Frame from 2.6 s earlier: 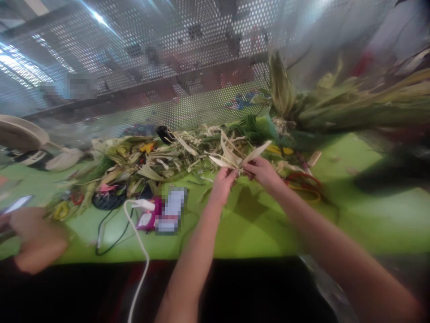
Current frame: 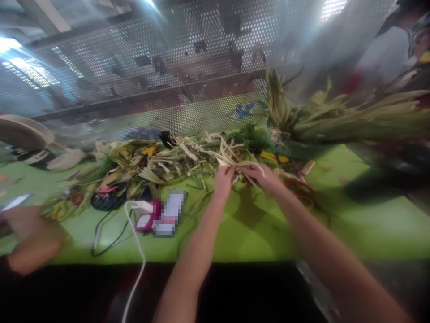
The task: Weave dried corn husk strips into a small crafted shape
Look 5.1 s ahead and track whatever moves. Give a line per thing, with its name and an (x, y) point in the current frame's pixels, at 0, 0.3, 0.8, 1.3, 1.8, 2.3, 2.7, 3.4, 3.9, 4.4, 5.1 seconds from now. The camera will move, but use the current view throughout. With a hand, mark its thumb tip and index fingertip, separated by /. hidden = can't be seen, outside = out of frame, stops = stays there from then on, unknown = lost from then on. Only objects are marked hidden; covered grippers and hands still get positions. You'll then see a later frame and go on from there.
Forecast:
right hand: (240, 170)/(246, 176) (234, 183)/(237, 182) (243, 166)/(246, 167) (248, 161)/(251, 158) (240, 172)/(239, 163) (240, 172)/(238, 171) (241, 174)/(236, 172) (241, 169)/(241, 169) (243, 170)/(245, 169) (240, 169)/(243, 174) (242, 166)/(248, 167)

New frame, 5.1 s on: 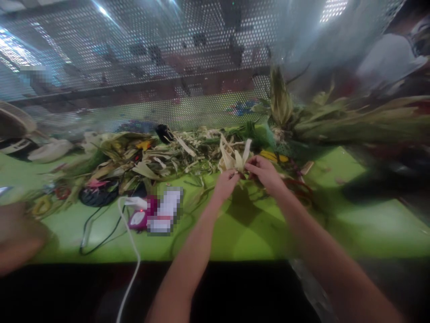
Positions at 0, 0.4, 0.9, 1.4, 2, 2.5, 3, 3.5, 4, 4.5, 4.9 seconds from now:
right hand: (243, 164)/(248, 166) (252, 159)/(255, 160) (244, 169)/(242, 166) (249, 160)/(250, 162) (244, 170)/(242, 171) (245, 170)/(243, 172) (244, 170)/(241, 171) (243, 172)/(239, 172) (244, 173)/(239, 175) (243, 174)/(239, 174) (243, 176)/(238, 177)

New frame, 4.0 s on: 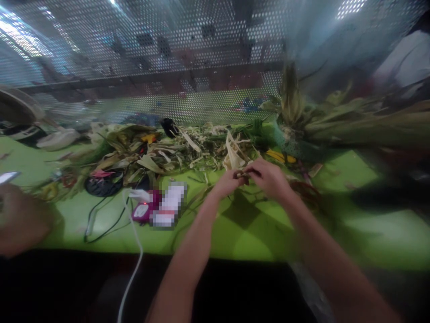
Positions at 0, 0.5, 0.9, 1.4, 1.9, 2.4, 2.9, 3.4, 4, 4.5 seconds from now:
left hand: (246, 180)/(247, 184) (247, 180)/(247, 183) (247, 180)/(245, 183) (247, 179)/(243, 183) (247, 181)/(244, 183) (251, 184)/(246, 185) (229, 159)/(232, 159) (237, 162)/(238, 163) (228, 159)/(230, 161) (239, 163)/(240, 167)
right hand: (251, 172)/(245, 173) (249, 173)/(245, 172) (249, 175)/(244, 176) (251, 172)/(247, 171) (246, 176)/(243, 174) (247, 178)/(234, 173) (237, 178)/(236, 177) (237, 178)/(237, 179) (238, 190)/(239, 191) (243, 170)/(243, 173)

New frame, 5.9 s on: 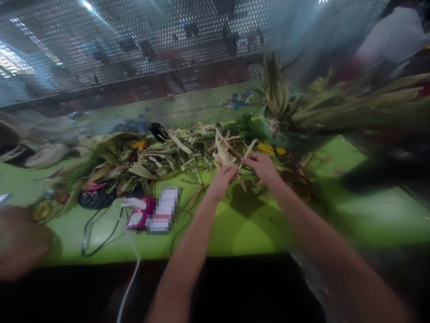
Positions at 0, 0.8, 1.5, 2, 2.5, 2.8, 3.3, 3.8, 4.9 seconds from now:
woven corn husk piece: (232, 161) (231, 161) (224, 159) (223, 161) (225, 160) (228, 160) stops
left hand: (238, 166)/(235, 174) (248, 179)/(247, 180) (229, 160)/(231, 157) (221, 158)/(224, 159) (230, 162)/(232, 165) (235, 165)/(233, 168) (234, 166)/(231, 171) (231, 161)/(228, 168) (235, 167)/(233, 165)
right hand: (239, 156)/(248, 165) (241, 161)/(241, 161) (234, 172)/(233, 174) (235, 169)/(239, 173) (233, 165)/(237, 162) (233, 166)/(240, 168) (238, 164)/(242, 166) (233, 169)/(238, 173) (236, 167)/(239, 167)

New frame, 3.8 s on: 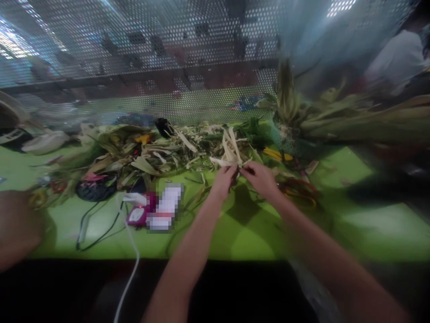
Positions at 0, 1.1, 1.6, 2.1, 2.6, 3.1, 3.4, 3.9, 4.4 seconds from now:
right hand: (241, 171)/(245, 176) (244, 170)/(246, 170) (242, 169)/(247, 171) (243, 169)/(245, 171) (240, 168)/(242, 173) (241, 166)/(242, 170) (244, 168)/(247, 170) (246, 164)/(249, 167) (257, 157)/(259, 160)

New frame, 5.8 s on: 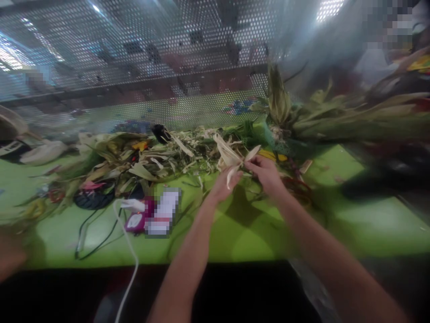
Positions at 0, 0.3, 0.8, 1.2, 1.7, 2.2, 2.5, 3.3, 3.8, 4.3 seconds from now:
left hand: (242, 173)/(246, 165) (235, 167)/(235, 171) (234, 167)/(231, 173) (237, 169)/(234, 175) (233, 174)/(232, 176) (238, 173)/(235, 173) (235, 166)/(229, 173) (240, 170)/(239, 172) (233, 168)/(232, 170) (232, 171)/(232, 174)
right hand: (244, 163)/(247, 165) (239, 172)/(237, 169) (237, 172)/(240, 169) (240, 166)/(245, 169) (233, 176)/(234, 176) (241, 170)/(241, 169) (240, 174)/(236, 169) (241, 167)/(243, 168) (235, 172)/(241, 171) (238, 170)/(239, 171)

